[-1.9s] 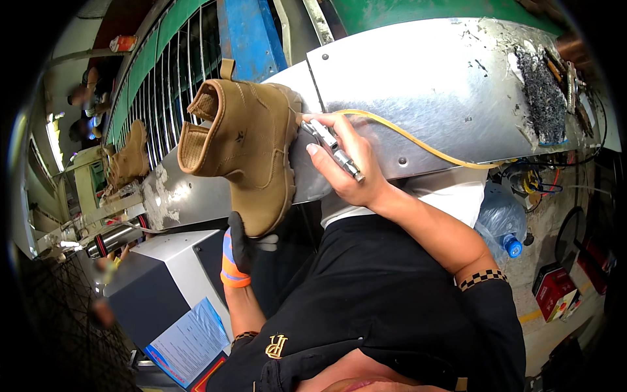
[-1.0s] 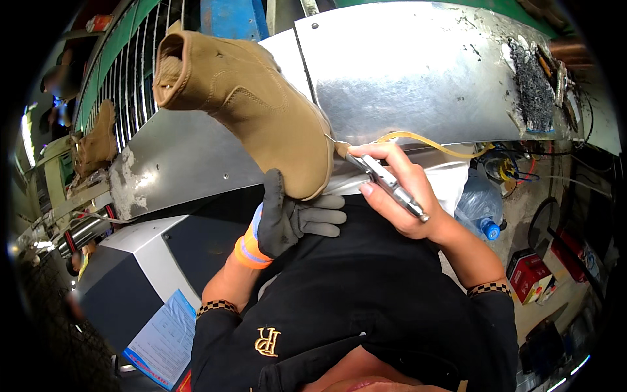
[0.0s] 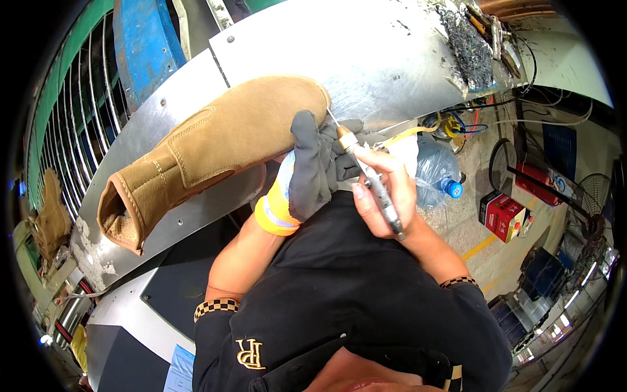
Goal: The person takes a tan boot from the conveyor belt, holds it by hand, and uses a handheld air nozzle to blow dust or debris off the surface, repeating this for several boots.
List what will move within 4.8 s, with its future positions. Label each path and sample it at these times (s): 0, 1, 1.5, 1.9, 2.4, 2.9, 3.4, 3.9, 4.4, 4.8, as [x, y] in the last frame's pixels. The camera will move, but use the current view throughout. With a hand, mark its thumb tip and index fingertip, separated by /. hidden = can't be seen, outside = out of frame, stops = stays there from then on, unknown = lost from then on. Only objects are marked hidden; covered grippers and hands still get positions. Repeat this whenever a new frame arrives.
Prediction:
tan boot: [211, 147] [194, 135] outside hidden hidden hidden hidden hidden hidden hidden
tan boot: [52, 216] [52, 216] [52, 216] [52, 216] [52, 216] [58, 191] [55, 184] [153, 197] [137, 215] [142, 347]
metal air nozzle gun with yellow hose: [370, 179] [318, 121] [411, 79] [411, 81] [433, 77] [446, 78] [430, 70] [426, 72] [428, 73] [476, 83]
left hand: [293, 113]/[362, 130] [125, 198]/[121, 167] outside unknown
right hand: [355, 184]/[361, 147] [308, 123]/[303, 80] [403, 85]/[406, 55] [400, 88]/[407, 54] [422, 81]/[427, 50] [440, 80]/[440, 51] [423, 73]/[427, 43] [417, 77]/[416, 44] [420, 74]/[416, 42] [470, 81]/[461, 70]

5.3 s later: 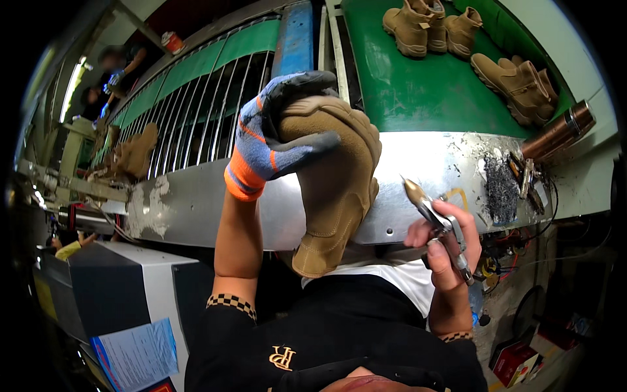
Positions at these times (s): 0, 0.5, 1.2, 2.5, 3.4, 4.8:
tan boot: [333, 181] [326, 160] [303, 167] [303, 190] [319, 188] [484, 83]
metal air nozzle gun with yellow hose: [438, 225] [398, 178] [378, 227] [351, 218] [410, 257] [466, 229]
left hand: [326, 141]/[321, 75] [319, 99]/[319, 60] [267, 77]/[281, 65] [255, 238]/[276, 242] [333, 225]/[367, 249] [232, 187]/[239, 156]
right hand: [430, 245]/[435, 199] [385, 182]/[389, 144] [374, 229]/[375, 202] [348, 217]/[350, 192] [405, 257]/[396, 240] [462, 227]/[471, 203]

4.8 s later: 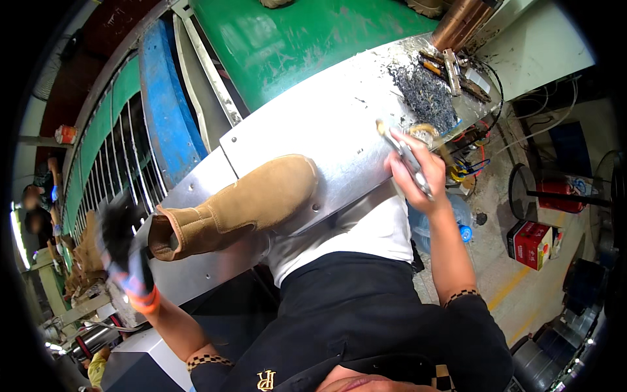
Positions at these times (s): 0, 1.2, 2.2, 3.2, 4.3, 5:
metal air nozzle gun with yellow hose: [407, 160] [381, 120] [389, 125] stops
copper thermos bottle: [462, 22] [462, 22] [476, 16] [315, 188] hidden hidden
copper thermos cap: hidden hidden outside [98, 361] [195, 193] [200, 187]
left hand: [149, 256]/[138, 225] [270, 148]/[265, 120] [274, 157]/[266, 137] [106, 300]/[47, 198] [182, 172]/[174, 158] [190, 170]/[179, 156]
right hand: [397, 164]/[394, 133] [374, 137]/[381, 99] outside/[493, 5] [320, 247]/[320, 170] unknown

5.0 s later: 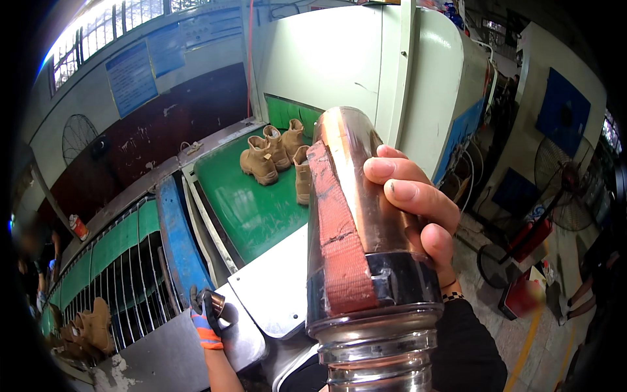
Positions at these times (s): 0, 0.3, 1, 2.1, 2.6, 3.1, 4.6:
tan boot: [97, 327] [97, 327] [97, 327] [97, 327] [97, 327] [97, 327] [191, 337]
copper thermos bottle: [367, 240] [351, 268] [316, 264] [368, 164] stops
copper thermos cap: [214, 305] [207, 298] [309, 241] [371, 134] stops
left hand: [205, 295]/[194, 286] [197, 293]/[196, 282] [313, 278]/[305, 216] [262, 297]/[258, 282] [267, 289]/[263, 277] [140, 277]/[126, 266] [198, 319]/[183, 293]
right hand: [358, 255]/[423, 234] [338, 264]/[365, 213] [309, 299]/[319, 247] [363, 160]/[378, 150] [383, 173]/[399, 158] [321, 295]/[318, 285] [344, 280]/[348, 256]

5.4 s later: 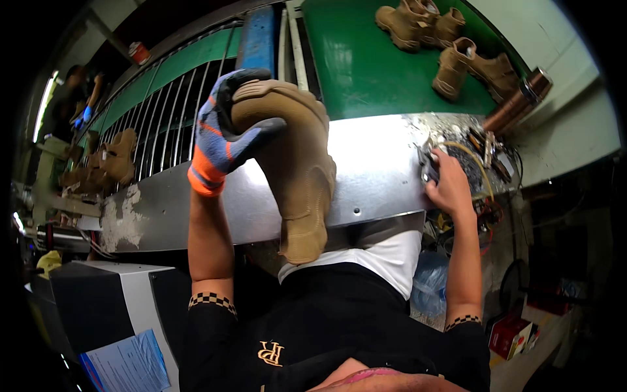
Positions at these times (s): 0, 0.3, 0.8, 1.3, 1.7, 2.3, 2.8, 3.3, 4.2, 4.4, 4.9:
tan boot: [294, 167] [288, 161] [285, 138] [271, 154] [254, 173] [238, 190] [261, 180] [270, 179] [278, 195] stops
metal air nozzle gun with yellow hose: [427, 165] [400, 176] [357, 131] [350, 193] [348, 193] [323, 190] [331, 200] [376, 216] [374, 236] [367, 245] [466, 201]
left hand: [271, 123]/[257, 72] [273, 125]/[259, 71] [264, 90]/[262, 61] [227, 86]/[246, 76] [191, 125]/[222, 118] [214, 231]/[231, 235] [260, 231]/[294, 243] [296, 218]/[336, 239] [339, 189]/[378, 215] [343, 197]/[372, 213] [208, 194]/[203, 158]
right hand: [432, 181]/[435, 154] [396, 198]/[389, 153] [345, 146]/[344, 112] [342, 203]/[340, 178] [338, 200]/[336, 182] [313, 194]/[315, 175] [319, 206]/[317, 190] [364, 225]/[357, 213] [365, 244]/[374, 219] [359, 251]/[367, 228] [459, 199]/[464, 187]

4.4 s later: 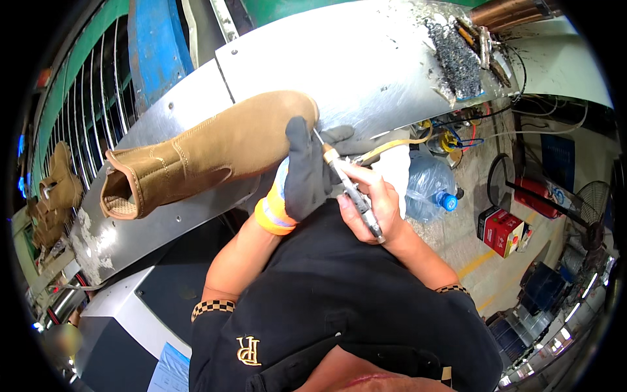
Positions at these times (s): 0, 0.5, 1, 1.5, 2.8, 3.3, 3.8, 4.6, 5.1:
tan boot: [211, 152] [216, 148] [299, 25] outside stops
tan boot: [62, 178] [62, 178] [62, 178] [62, 178] [87, 150] [138, 186] [152, 178] [206, 125] [197, 103]
metal air nozzle gun with yellow hose: [353, 192] [466, 112] [455, 81] [458, 80] [468, 76] [465, 82] [461, 84] [387, 134] [268, 45]
left hand: [302, 126]/[347, 135] [130, 198]/[104, 160] outside outside [93, 201]/[87, 202] [163, 276]/[147, 260] [154, 153]/[121, 115] [127, 99]/[86, 25] [108, 54]/[107, 3]
right hand: [342, 196]/[346, 164] [459, 107]/[462, 91] [448, 78]/[455, 61] [451, 80]/[459, 62] [458, 79]/[467, 60] [456, 82]/[465, 62] [451, 86]/[459, 63] [374, 158]/[365, 97] [246, 75]/[220, 11]

